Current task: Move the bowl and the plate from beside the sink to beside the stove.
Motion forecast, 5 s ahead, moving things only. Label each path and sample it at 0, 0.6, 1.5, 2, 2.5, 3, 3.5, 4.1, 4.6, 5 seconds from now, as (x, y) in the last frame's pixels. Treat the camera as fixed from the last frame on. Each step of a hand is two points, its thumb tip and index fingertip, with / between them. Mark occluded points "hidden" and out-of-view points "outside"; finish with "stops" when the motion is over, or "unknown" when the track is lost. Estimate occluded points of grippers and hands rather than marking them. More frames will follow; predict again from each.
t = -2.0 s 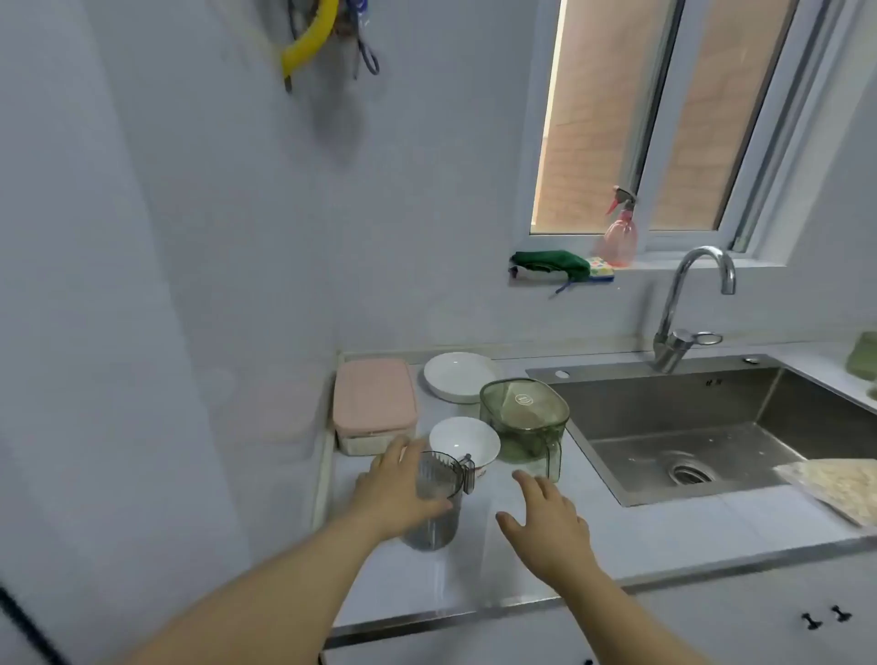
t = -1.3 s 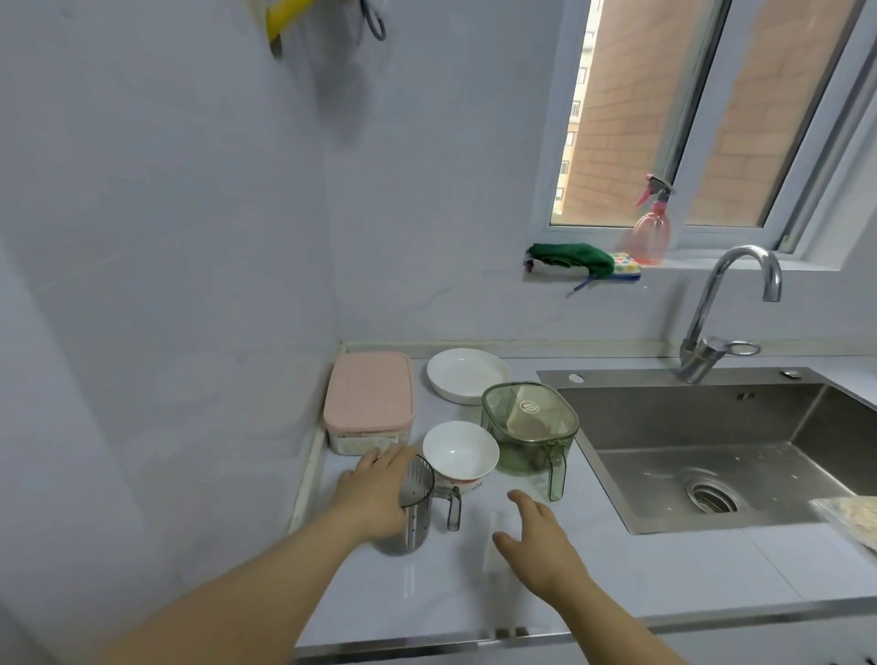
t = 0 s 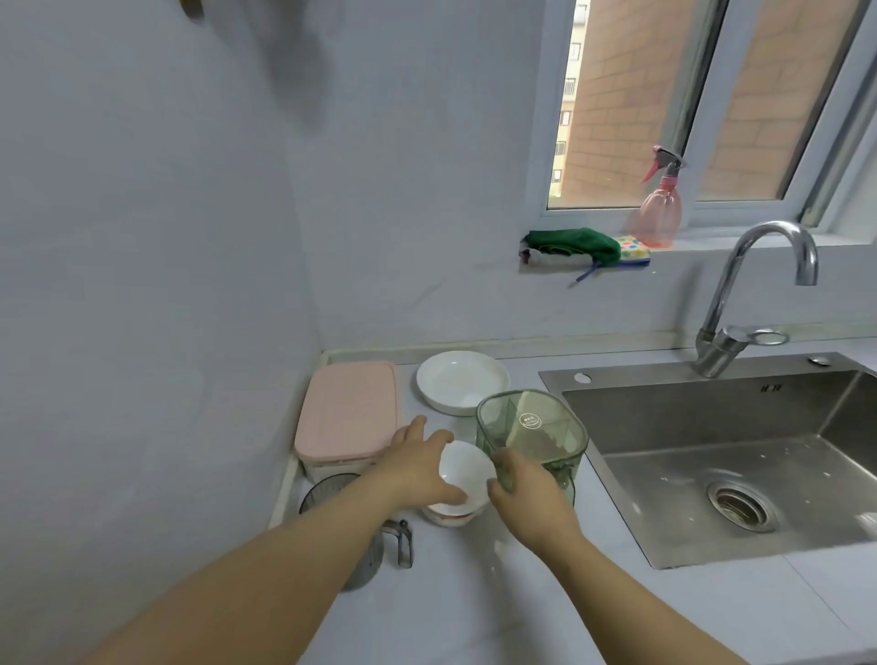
white bowl with red pattern: (462, 481) (468, 462) (465, 351) (477, 364) (467, 367) (465, 372) (486, 299) (619, 360) outside hidden
white plate: (462, 381) (462, 381) (462, 381) (462, 381) (469, 385) (466, 392) (489, 319) (609, 390) outside hidden
left hand: (465, 494)/(452, 428) (483, 492)/(465, 418) (483, 363)/(451, 324) (493, 379)/(469, 340) (438, 348)/(406, 364) (437, 356)/(416, 377) (459, 268)/(441, 292) (581, 330)/(554, 339) outside unknown
right hand: (491, 473)/(492, 451) (511, 418)/(502, 399) (507, 352)/(504, 343) (505, 367)/(501, 361) (496, 358)/(502, 361) (481, 355)/(495, 373) (519, 288)/(526, 304) (685, 351)/(693, 374) outside unknown

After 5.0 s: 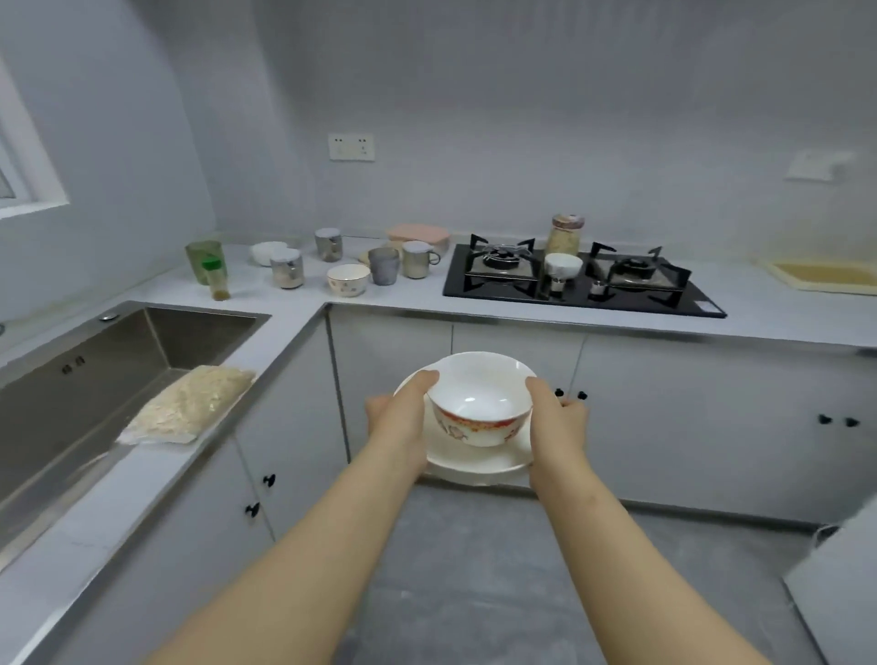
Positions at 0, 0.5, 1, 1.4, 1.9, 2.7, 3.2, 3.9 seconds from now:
white bowl with red pattern: (481, 399) (635, 338) (729, 299) (821, 282) (817, 264) (789, 251) (773, 254) (767, 260)
white plate: (474, 436) (621, 368) (713, 327) (805, 310) (802, 288) (779, 271) (762, 273) (757, 277)
left hand: (439, 372)/(413, 386) (608, 316)/(578, 327) (705, 281)/(678, 292) (795, 269)/(759, 282) (794, 254)/(765, 266) (762, 248)/(742, 261) (728, 268)/(730, 264) (725, 276)/(728, 272)
right hand: (532, 382)/(544, 394) (673, 341)/(681, 358) (765, 306)/(774, 321) (852, 286)/(855, 302) (840, 267)/(842, 282) (808, 267)/(800, 266) (788, 277)/(779, 275) (786, 282)/(780, 285)

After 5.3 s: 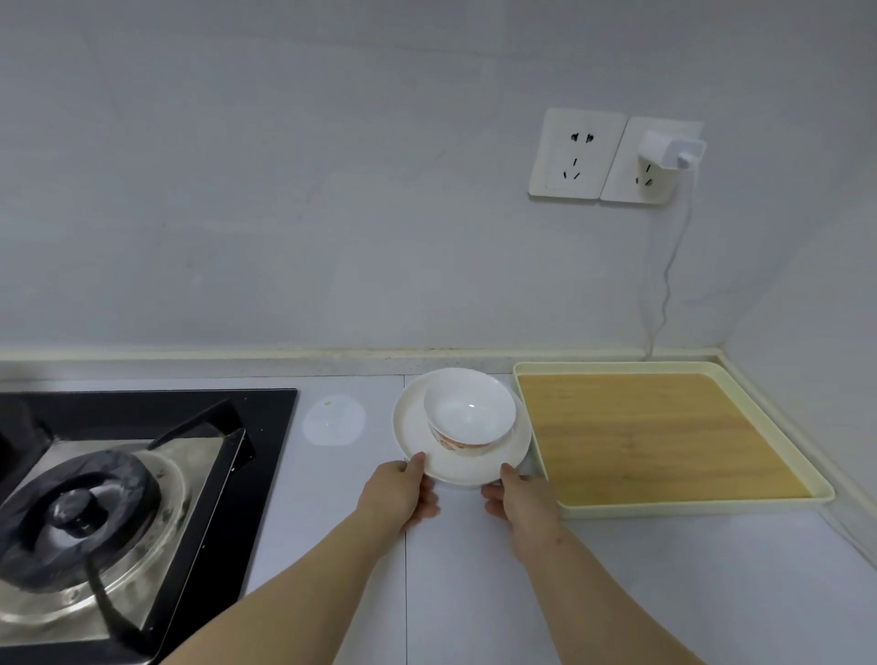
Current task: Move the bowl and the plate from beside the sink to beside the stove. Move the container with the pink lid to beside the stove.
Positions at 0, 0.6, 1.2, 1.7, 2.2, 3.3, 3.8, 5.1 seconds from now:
left hand: (414, 450)/(428, 486) (425, 438)/(433, 473) (425, 466)/(425, 480) (321, 461)/(337, 461) outside unknown
right hand: (503, 469)/(492, 486) (502, 447)/(486, 458) (496, 484)/(483, 493) (364, 466)/(354, 466) outside unknown

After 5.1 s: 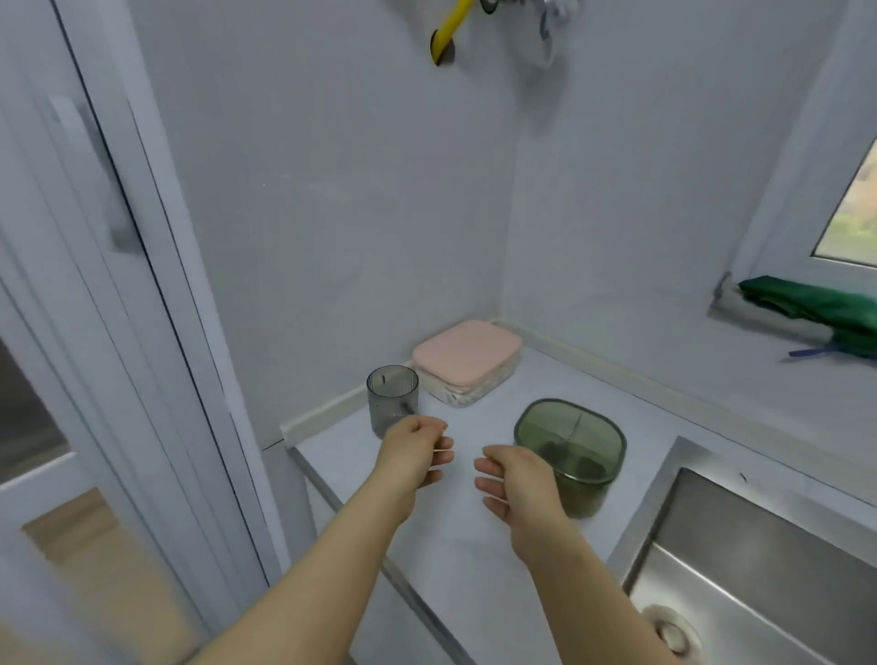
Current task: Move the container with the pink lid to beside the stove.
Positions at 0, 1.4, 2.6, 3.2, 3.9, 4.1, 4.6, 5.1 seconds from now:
rectangular container with pink lid: (467, 361) (463, 354) (472, 368) (468, 360) (502, 351) (536, 333) (601, 343) (857, 623)
left hand: (438, 423)/(450, 426) (467, 381)/(464, 380) (480, 391)/(472, 399) (478, 380)/(472, 387) (491, 365)/(486, 370) (494, 334)/(493, 335) (537, 315)/(538, 322) (732, 529)/(734, 506)
right hand: (487, 451)/(480, 450) (547, 383)/(537, 380) (549, 393)/(538, 393) (548, 392)/(537, 391) (542, 371)/(538, 379) (557, 334)/(560, 358) (600, 342)/(602, 347) (835, 643)/(859, 657)

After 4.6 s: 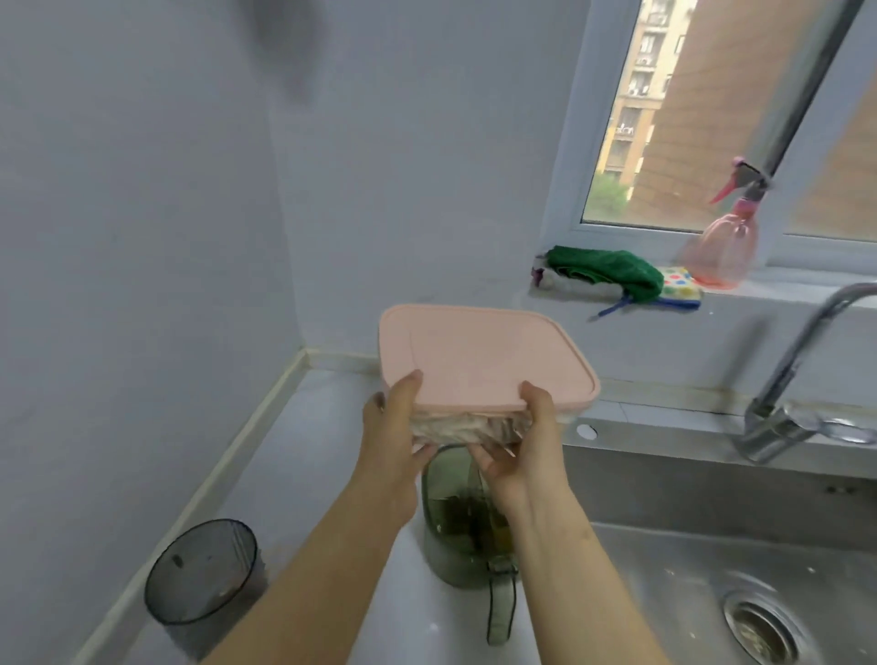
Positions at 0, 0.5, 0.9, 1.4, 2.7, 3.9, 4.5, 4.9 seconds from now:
rectangular container with pink lid: (485, 370) outside hidden hidden hidden hidden hidden hidden
left hand: (418, 371)/(411, 373) (789, 587)/(728, 530) unknown
right hand: (508, 381)/(499, 381) outside unknown

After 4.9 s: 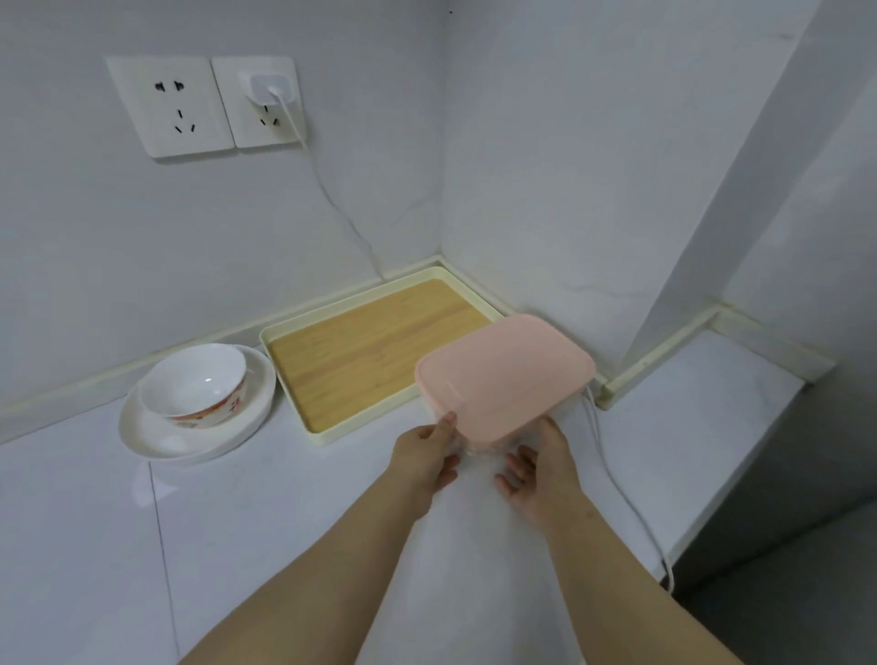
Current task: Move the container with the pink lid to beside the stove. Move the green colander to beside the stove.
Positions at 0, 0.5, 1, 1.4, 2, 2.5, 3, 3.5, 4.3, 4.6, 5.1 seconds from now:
left hand: (452, 410)/(454, 427) (458, 408)/(450, 421) (422, 419)/(414, 416) (229, 483)/(232, 484) unknown
right hand: (526, 413)/(516, 424) (527, 414)/(518, 421) (516, 456)/(502, 457) (318, 478)/(303, 494) outside unknown

